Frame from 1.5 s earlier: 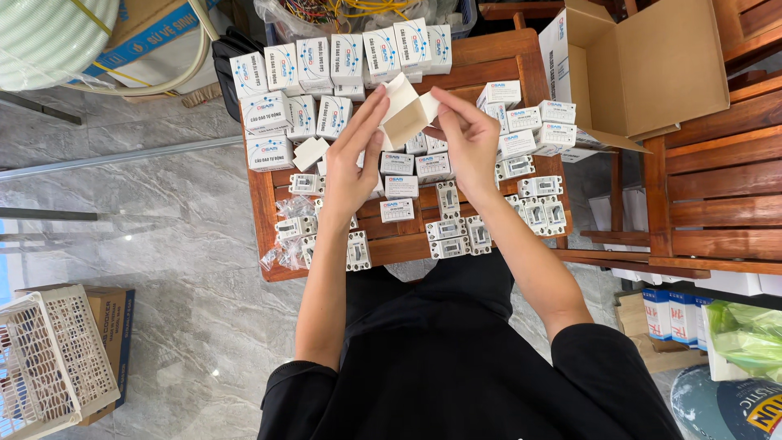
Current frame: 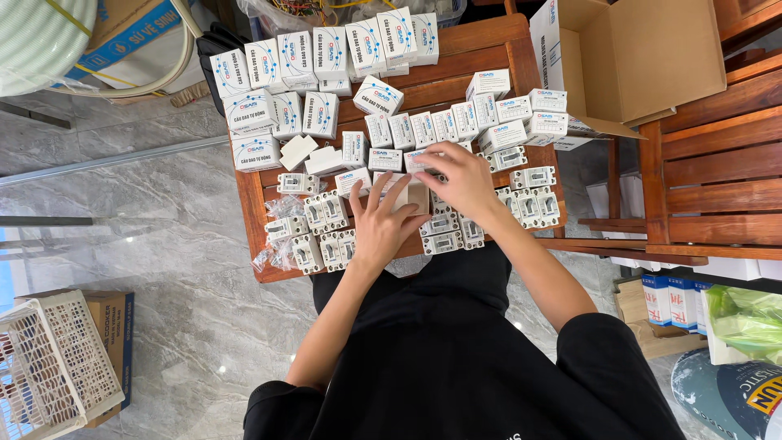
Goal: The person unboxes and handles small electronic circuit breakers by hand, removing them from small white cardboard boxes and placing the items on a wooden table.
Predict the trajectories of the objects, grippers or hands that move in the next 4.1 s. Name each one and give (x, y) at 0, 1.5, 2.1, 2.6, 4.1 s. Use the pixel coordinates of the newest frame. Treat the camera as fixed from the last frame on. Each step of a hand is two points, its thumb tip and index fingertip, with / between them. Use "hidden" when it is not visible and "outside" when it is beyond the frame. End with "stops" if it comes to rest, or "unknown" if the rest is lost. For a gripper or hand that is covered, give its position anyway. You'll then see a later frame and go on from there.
white circuit breaker: (508, 158) (399, 121) (369, 82) (363, 83) (370, 104)
left hand: (430, 212)/(414, 209) (402, 143)/(383, 120) (380, 98)/(337, 64) (369, 105)/(336, 80) (360, 111)/(345, 92)
right hand: (419, 171)/(415, 161) (423, 106)/(417, 91) (385, 95)/(385, 66) (377, 106)/(382, 64) (385, 130)/(391, 94)

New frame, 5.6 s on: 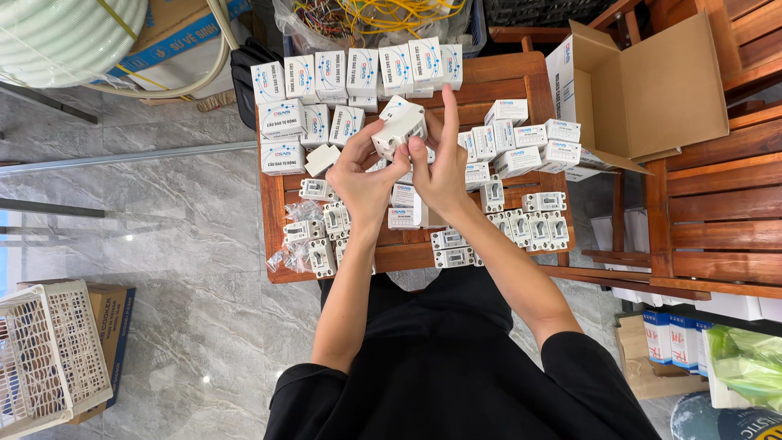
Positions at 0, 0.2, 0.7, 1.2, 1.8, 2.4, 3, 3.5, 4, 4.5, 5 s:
small white cardboard box: (414, 214) (414, 214) (414, 214) (414, 214) (421, 214) (401, 136) (397, 125) (399, 122) (404, 121) (400, 118) (399, 117)
white circuit breaker: (400, 130) (401, 130) (412, 138) (432, 129) (456, 112) (450, 103) (454, 99) (440, 113) (445, 103) (429, 108) (420, 116)
left hand: (404, 149)/(378, 125) (407, 149)/(381, 123) (422, 157)/(398, 130) (423, 185)/(395, 128) (430, 232)/(418, 195) (404, 162)/(387, 118) (376, 123)/(404, 113) (397, 126)/(395, 121) (411, 150)/(399, 108) (412, 148)/(397, 110) (411, 147)/(393, 111)
right hand: (414, 138)/(448, 90) (413, 136)/(455, 88) (443, 138)/(464, 96) (426, 140)/(439, 102) (464, 111)/(466, 94) (461, 100)/(458, 85) (463, 97)/(463, 83) (428, 122)/(466, 69) (431, 117)/(464, 78) (411, 136)/(432, 87) (405, 143)/(424, 101)

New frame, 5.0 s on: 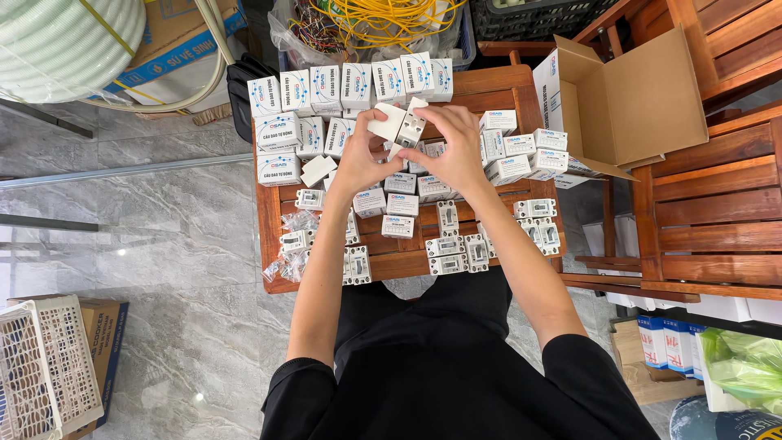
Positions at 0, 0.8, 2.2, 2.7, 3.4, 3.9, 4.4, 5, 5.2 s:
small white cardboard box: (391, 128) (393, 130) (398, 122) (399, 123) (405, 138) (404, 118) stops
white circuit breaker: (412, 127) (416, 127) (407, 129) (407, 130) (410, 145) hidden hidden hidden hidden
small clear plastic bag of screws: hidden hidden (298, 221) (277, 194) (364, 139) (405, 136) (401, 141) stops
left hand: (403, 157)/(385, 123) (405, 162)/(389, 123) (289, 224)/(282, 223) (278, 200)/(276, 200) (371, 148)/(365, 138) (402, 141)/(397, 130) (387, 137)/(390, 133) (401, 145)/(394, 136) (403, 144)/(393, 131)
right hand: (397, 153)/(414, 113) (417, 133)/(419, 111) (402, 144)/(409, 119) (400, 145)/(413, 122) (406, 169)/(428, 108) (410, 134)/(408, 123) (418, 132)/(405, 135) (414, 144)/(412, 131) (414, 143)/(415, 129)

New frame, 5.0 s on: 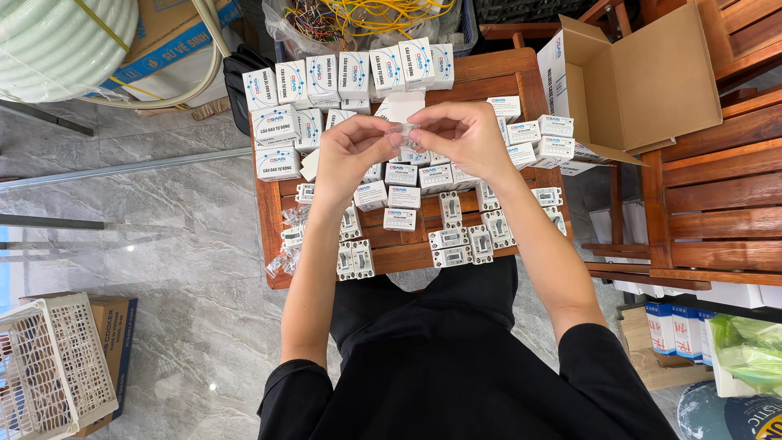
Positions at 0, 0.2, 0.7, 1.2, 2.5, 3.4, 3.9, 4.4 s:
small white cardboard box: (404, 108) (404, 108) (404, 108) (404, 108) (396, 117) (399, 121) (404, 119) (404, 125)
left hand: (402, 137)/(394, 127) (403, 136)/(392, 123) (395, 132)/(384, 111) (386, 138)/(377, 117) (403, 151)/(388, 121) (398, 151)/(385, 126) (406, 149)/(401, 130) (401, 150)/(397, 129)
right hand: (415, 136)/(412, 122) (415, 134)/(416, 119) (418, 129)/(415, 117) (408, 132)/(404, 131) (405, 133)/(401, 142) (394, 143)/(405, 136) (425, 134)/(420, 134) (413, 98)/(409, 94)

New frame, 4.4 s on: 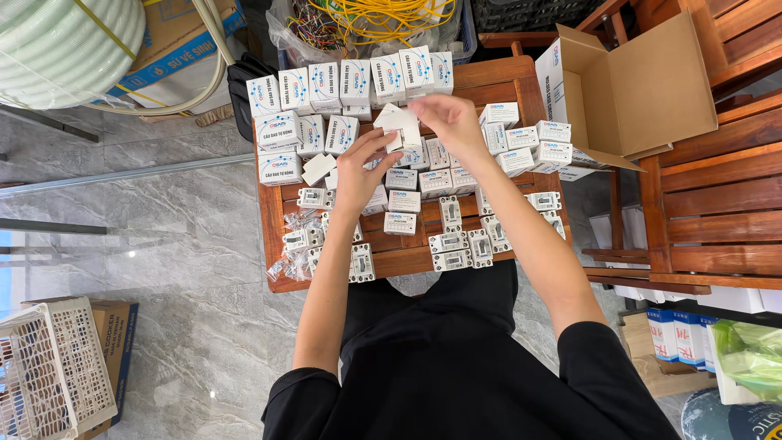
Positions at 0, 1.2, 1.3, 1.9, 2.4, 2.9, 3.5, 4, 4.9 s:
small white cardboard box: (402, 130) (404, 141) (410, 142) (460, 107) (463, 117) stops
larger white printed cardboard box: (417, 67) (417, 67) (417, 67) (417, 67) (417, 67) (417, 67) (417, 64) (404, 97) (395, 126)
left hand: (400, 154)/(396, 134) (401, 155)/(400, 145) (402, 154)/(399, 143) (416, 174)/(398, 140) (412, 170)/(401, 150) (406, 171)/(400, 151) (407, 172)/(399, 152) (392, 136)/(371, 103) (370, 130)/(370, 110)
right hand: (411, 104)/(407, 100) (412, 152)/(414, 150) (410, 151)/(404, 139) (466, 115)/(456, 90) (483, 101)/(481, 100) (461, 89)/(473, 73) (417, 99)/(422, 32) (394, 144)/(414, 71) (414, 139)/(414, 116)

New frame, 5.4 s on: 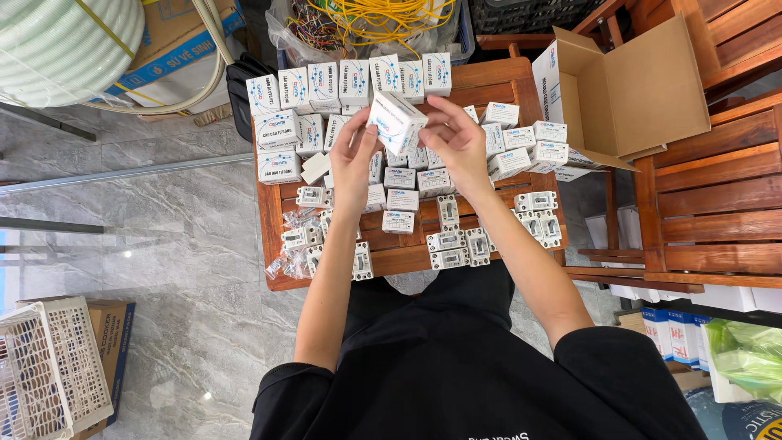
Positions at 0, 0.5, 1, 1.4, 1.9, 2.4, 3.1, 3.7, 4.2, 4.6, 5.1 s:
larger white printed cardboard box: (397, 122) (396, 127) (411, 129) (410, 136) (406, 125) (391, 128) (400, 119) (403, 130) (369, 190) (365, 222) (365, 226)
left hand: (372, 129)/(370, 113) (401, 143)/(395, 115) (395, 154)/(386, 119) (390, 159)/(387, 121) (365, 129)/(372, 107) (409, 148)/(389, 105) (404, 139)/(400, 93) (391, 153)/(390, 113) (369, 223)/(347, 180) (367, 247)/(352, 224) (363, 247)/(354, 239)
right hand: (421, 134)/(430, 99) (412, 126)/(430, 87) (417, 129)/(426, 96) (415, 140)/(427, 104) (418, 129)/(418, 102) (411, 130)/(413, 113) (404, 126)/(401, 110) (427, 111)/(417, 113) (388, 162)/(378, 166) (431, 164)/(426, 160) (479, 188)/(497, 182)

